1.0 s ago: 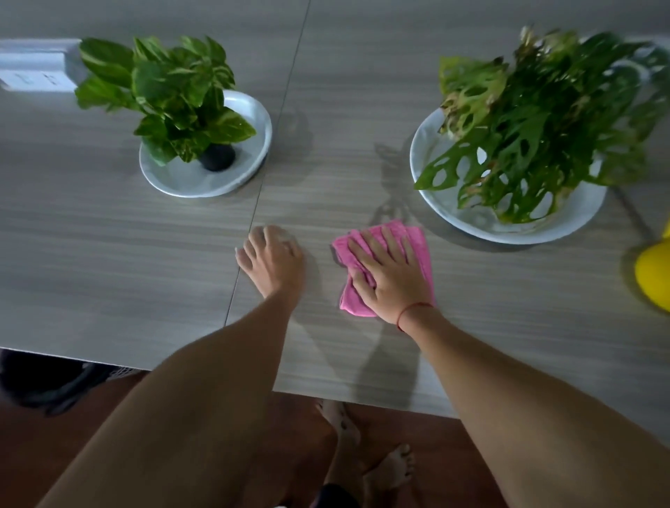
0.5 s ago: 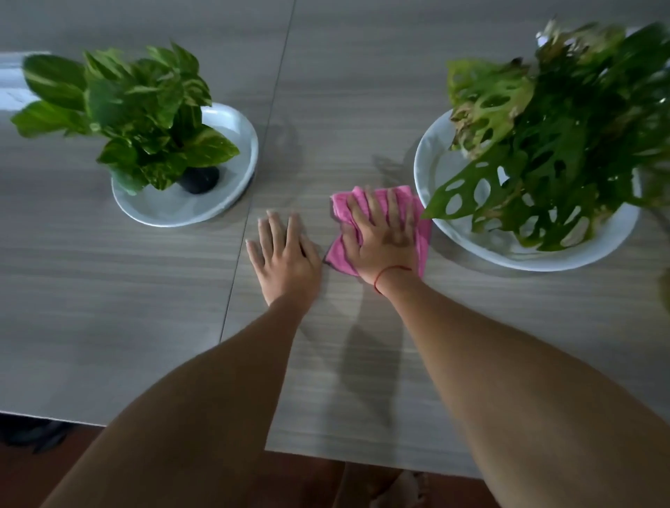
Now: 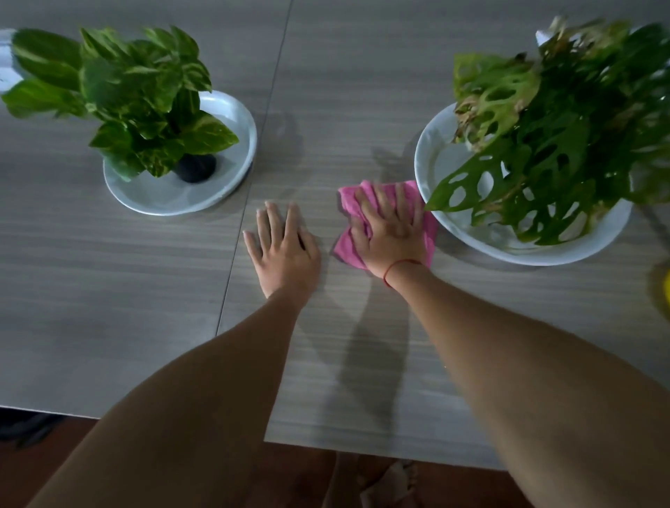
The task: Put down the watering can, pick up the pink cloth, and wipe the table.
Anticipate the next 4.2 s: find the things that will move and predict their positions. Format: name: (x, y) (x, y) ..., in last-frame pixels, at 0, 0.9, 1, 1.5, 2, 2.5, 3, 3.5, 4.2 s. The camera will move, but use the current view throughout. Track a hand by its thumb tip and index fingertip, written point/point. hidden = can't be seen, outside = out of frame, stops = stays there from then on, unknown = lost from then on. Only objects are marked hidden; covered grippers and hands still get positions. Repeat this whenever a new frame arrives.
pink cloth: (385, 226) (371, 238) (344, 219) (368, 244) (283, 240) (280, 237) (348, 252) (538, 329) (595, 302)
left hand: (300, 231)/(290, 203) (231, 256)/(213, 231) (230, 255)/(211, 230) (197, 247)/(189, 233) (196, 242)/(175, 219) (196, 244)/(176, 220) (240, 244)/(221, 223) (378, 298)/(354, 267) (440, 280)/(412, 252)
right hand: (357, 219)/(362, 188) (337, 228)/(347, 198) (310, 214)/(318, 186) (337, 238)/(340, 206) (248, 244)/(245, 213) (242, 230)/(253, 197) (316, 248)/(323, 212) (510, 325)/(505, 287) (572, 283)/(584, 251)

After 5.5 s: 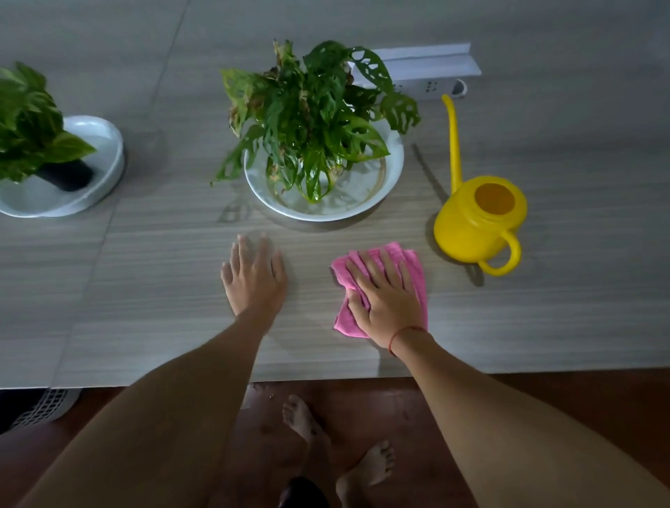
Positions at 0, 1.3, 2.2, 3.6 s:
pink cloth: (380, 292) (201, 260) (341, 308) (149, 281)
left hand: (274, 254)/(263, 237) (122, 260)/(113, 238) (226, 278)/(211, 253) (110, 254)/(105, 277)
right hand: (355, 291)/(352, 262) (169, 260)/(178, 231) (311, 296)/(327, 265) (178, 253)/(198, 247)

